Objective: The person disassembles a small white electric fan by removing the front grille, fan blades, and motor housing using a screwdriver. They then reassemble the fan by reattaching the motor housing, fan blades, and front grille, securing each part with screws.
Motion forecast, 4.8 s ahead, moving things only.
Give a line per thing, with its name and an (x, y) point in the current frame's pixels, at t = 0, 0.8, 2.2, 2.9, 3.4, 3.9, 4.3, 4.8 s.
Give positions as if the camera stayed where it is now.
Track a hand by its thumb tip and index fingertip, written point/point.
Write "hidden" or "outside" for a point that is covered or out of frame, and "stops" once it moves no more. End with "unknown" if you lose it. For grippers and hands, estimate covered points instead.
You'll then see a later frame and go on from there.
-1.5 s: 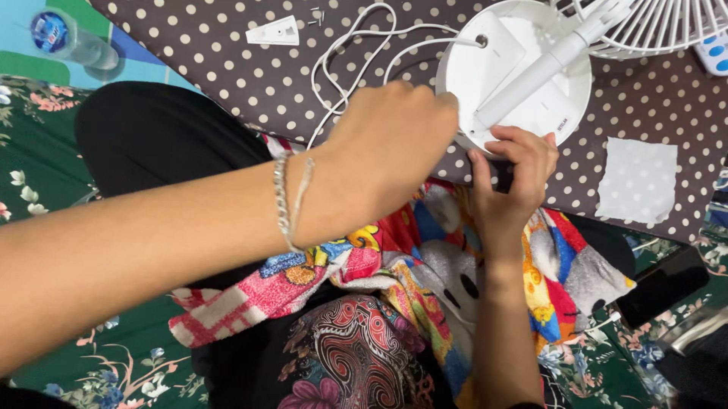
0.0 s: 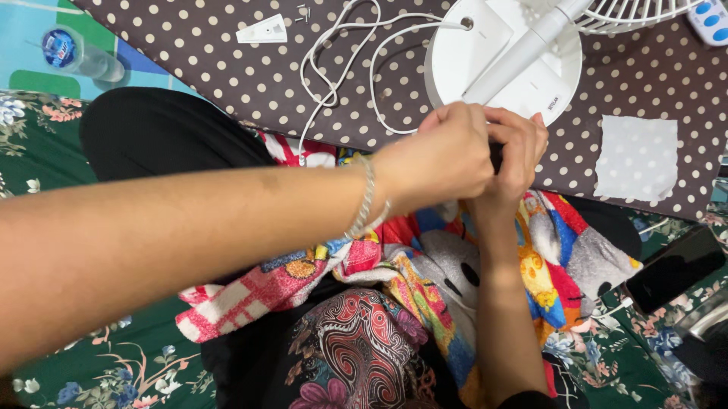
white electric fan: (528, 48) (537, 41) (534, 36) (552, 26) (552, 31) (579, 88) (569, 60) (537, 45)
black-handled screwdriver: (495, 155) hidden (397, 87) (375, 79) (361, 86) (372, 94) (368, 100) (381, 86)
left hand: (447, 146)/(433, 139) (450, 135)/(437, 132) (422, 108)/(404, 106) (439, 117)/(396, 110) (432, 128)/(388, 122) (436, 142)/(395, 131) (433, 151)/(396, 137) (438, 130)/(406, 117)
right hand: (457, 136)/(483, 133) (521, 42)/(536, 49) (518, 46)/(522, 39) (519, 56)/(615, 7) (511, 55)/(603, 17) outside (673, 31)/outside (616, 21)/outside

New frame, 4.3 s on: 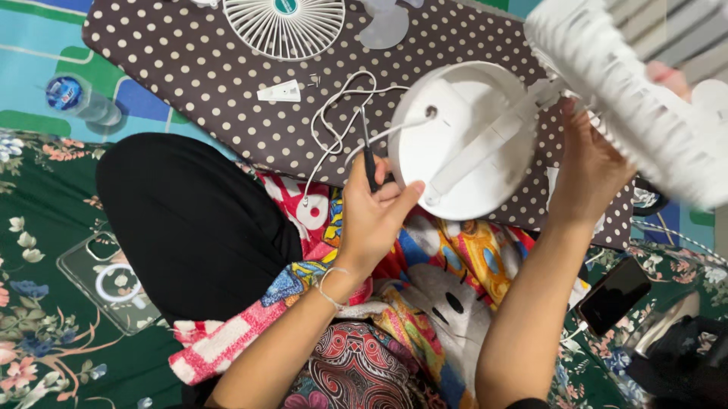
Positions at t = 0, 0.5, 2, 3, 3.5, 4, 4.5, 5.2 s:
white electric fan: (512, 123) (487, 112) (482, 103) (480, 107) (480, 103) (480, 105) (473, 109) (472, 106)
left hand: (421, 189)/(391, 178) (419, 174)/(393, 164) (438, 175)/(426, 164) (414, 179)/(404, 176) (431, 181)/(431, 164) (425, 180)/(419, 172) (414, 166)/(404, 155) (411, 184)/(415, 168)
right hand: (575, 105)/(635, 82) (537, 97)/(558, 80) (466, 147)/(470, 136) (458, 165)/(450, 137) (457, 169)/(450, 142) (441, 174)/(444, 155) (435, 170)/(437, 154) (451, 150)/(457, 117)

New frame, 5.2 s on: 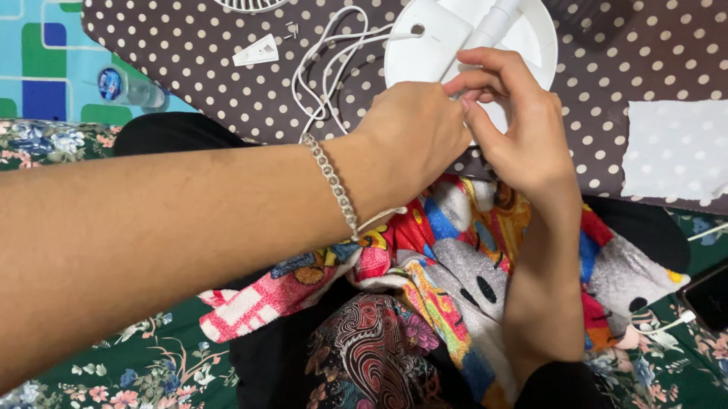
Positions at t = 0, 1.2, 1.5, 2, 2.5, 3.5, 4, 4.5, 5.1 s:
white electric fan: (491, 30) (491, 21) (486, 22) (493, 28) (505, 13) (494, 22) (501, 20) stops
left hand: (417, 154)/(424, 133) (385, 136)/(380, 123) (393, 133)/(368, 124) (435, 147)/(430, 124) (405, 134)/(395, 126) (446, 139)/(440, 119) (418, 133)/(419, 110) (410, 129)/(397, 114) (443, 128)/(436, 109)
right hand: (466, 103)/(467, 54) (430, 131)/(436, 111) (438, 127)/(437, 104) (449, 119)/(444, 82) (441, 128)/(443, 109) (442, 129)/(447, 90) (445, 122)/(445, 96) (452, 110)/(449, 58) (439, 124)/(440, 89)

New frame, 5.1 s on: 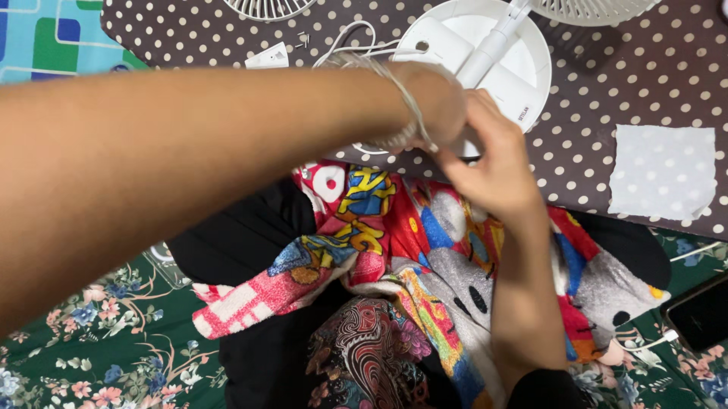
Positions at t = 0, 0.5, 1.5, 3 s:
left hand: (439, 147)/(432, 129) (397, 144)/(380, 130) (406, 139)/(407, 120) (397, 170)/(410, 138)
right hand: (435, 142)/(437, 109) (432, 143)/(442, 129) (433, 135)/(433, 113) (438, 140)/(430, 111)

